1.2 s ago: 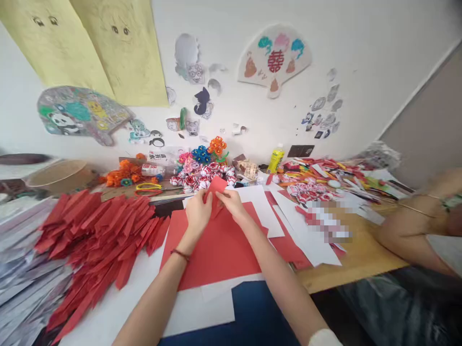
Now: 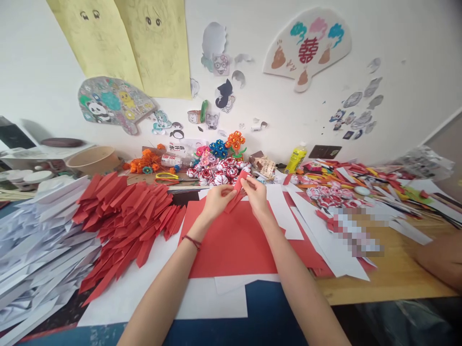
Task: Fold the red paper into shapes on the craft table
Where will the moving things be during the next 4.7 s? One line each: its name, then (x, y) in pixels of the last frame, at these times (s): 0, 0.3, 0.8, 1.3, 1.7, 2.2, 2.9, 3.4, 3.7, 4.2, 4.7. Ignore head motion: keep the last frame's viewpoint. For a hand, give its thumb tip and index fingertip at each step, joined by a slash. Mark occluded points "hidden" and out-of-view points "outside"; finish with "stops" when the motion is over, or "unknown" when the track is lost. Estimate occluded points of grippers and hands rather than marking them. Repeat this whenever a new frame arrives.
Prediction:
folded red paper strip: (240, 184) (238, 184) (230, 191) (229, 191) (229, 192) (229, 192) (229, 196) (230, 197) (230, 196) (233, 193) (235, 193)
left hand: (239, 191)/(238, 192) (239, 194)/(235, 197) (231, 184)/(231, 183) (231, 184)/(231, 184) (231, 184)/(229, 185) (231, 184)/(229, 185) (226, 181)/(225, 184) (226, 181)/(225, 186) (229, 183)/(227, 189) (235, 185)/(231, 194) (237, 187)/(233, 195)
right hand: (243, 179)/(240, 179) (241, 180)/(239, 182) (232, 187)/(230, 190) (231, 187)/(232, 188) (231, 187)/(230, 188) (231, 188)/(231, 189) (229, 191)/(229, 192) (230, 190)/(231, 192) (231, 189)/(232, 191) (236, 187)/(237, 189) (238, 185)/(239, 188)

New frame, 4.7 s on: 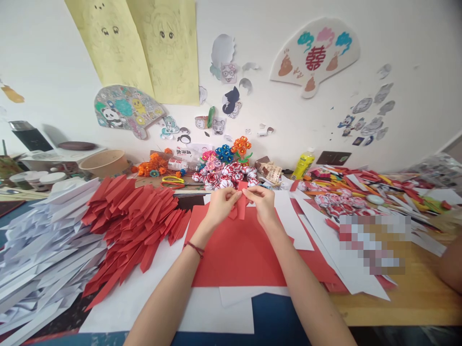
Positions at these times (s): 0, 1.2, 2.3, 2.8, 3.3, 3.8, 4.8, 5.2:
folded red paper strip: (242, 198) (247, 195) (239, 195) (241, 194) (249, 196) (244, 194) (231, 200) (224, 198)
left hand: (244, 192)/(239, 201) (247, 199)/(243, 205) (234, 191)/(235, 196) (237, 194)/(237, 200) (237, 201)/(238, 206) (236, 192)/(235, 195) (227, 184)/(225, 193) (215, 178)/(215, 185)
right hand: (245, 190)/(246, 193) (253, 185)/(254, 188) (241, 190)/(241, 191) (240, 191)/(240, 193) (261, 181)/(264, 188) (252, 184)/(255, 188) (236, 199)/(237, 206) (238, 204)/(239, 212)

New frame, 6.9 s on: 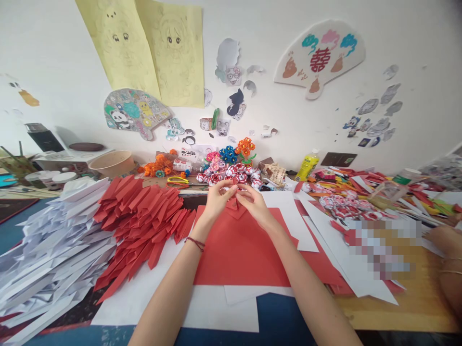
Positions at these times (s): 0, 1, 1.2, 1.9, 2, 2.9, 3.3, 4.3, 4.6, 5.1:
left hand: (238, 186)/(237, 184) (239, 187)/(236, 194) (239, 186)/(236, 194) (234, 188)/(232, 189) (233, 187)/(231, 187) (235, 183)/(235, 186) stops

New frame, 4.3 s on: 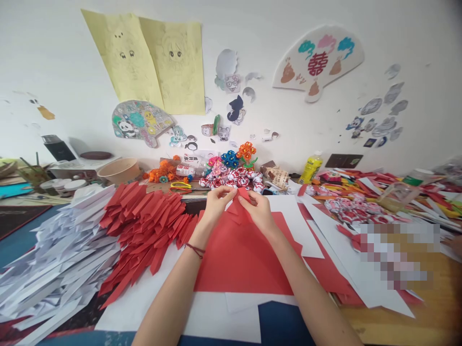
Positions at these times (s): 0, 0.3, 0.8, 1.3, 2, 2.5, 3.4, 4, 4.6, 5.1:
folded red paper strip: (243, 195) (243, 197) (241, 196) (245, 194) (243, 194) (242, 195) (236, 188) (247, 187) (242, 183) (247, 182)
left hand: (238, 190)/(236, 193) (237, 191)/(237, 194) (237, 191)/(237, 194) (238, 191)/(237, 195) (238, 192)/(234, 201) (236, 190)/(236, 194) (243, 203)/(242, 204) (235, 201)/(242, 186) (239, 199)/(241, 199) (242, 194)/(240, 197)
right hand: (240, 197)/(237, 195) (239, 198)/(237, 199) (238, 198)/(235, 198) (242, 195)/(240, 193) (240, 196)/(239, 195) (238, 199)/(237, 197) (244, 195)/(247, 185) (247, 193)/(250, 199) (246, 194)/(246, 197) (245, 195)/(242, 193)

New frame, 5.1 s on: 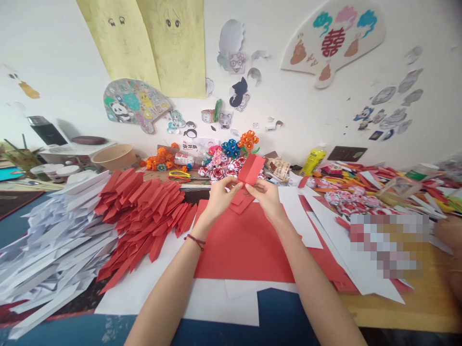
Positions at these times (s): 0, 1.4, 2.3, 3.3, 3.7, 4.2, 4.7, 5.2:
folded red paper strip: (250, 171) (252, 174) (252, 173) (253, 174) (257, 179) (243, 186) stops
left hand: (244, 183)/(242, 186) (241, 183)/(240, 188) (242, 185)/(242, 190) (241, 184)/(240, 187) (243, 186)/(243, 192) (235, 181)/(235, 182) (239, 183)/(239, 186) (240, 179)/(239, 184)
right hand: (247, 185)/(245, 183) (246, 186)/(244, 184) (247, 186)/(244, 184) (246, 186)/(245, 184) (251, 182)/(249, 185) (241, 188)/(246, 199) stops

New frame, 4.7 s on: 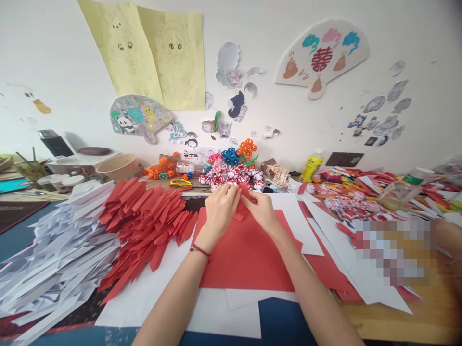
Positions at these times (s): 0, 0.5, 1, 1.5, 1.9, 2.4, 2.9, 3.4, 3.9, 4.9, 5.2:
left hand: (238, 190)/(238, 194) (239, 187)/(238, 191) (242, 188)/(239, 192) (243, 190)/(239, 192) (243, 190)/(240, 193) (240, 187)/(239, 190) (238, 186)/(237, 191) (238, 187)/(237, 191) (240, 189)/(239, 194) (241, 190)/(240, 193) (234, 183)/(230, 185)
right hand: (241, 195)/(248, 205) (244, 195)/(246, 204) (242, 195)/(240, 196) (243, 193)/(243, 200) (244, 193)/(243, 198) (243, 195)/(241, 198) (241, 196)/(240, 199) (241, 196)/(239, 198) (242, 195)/(240, 194) (242, 195)/(240, 194) (248, 189)/(246, 184)

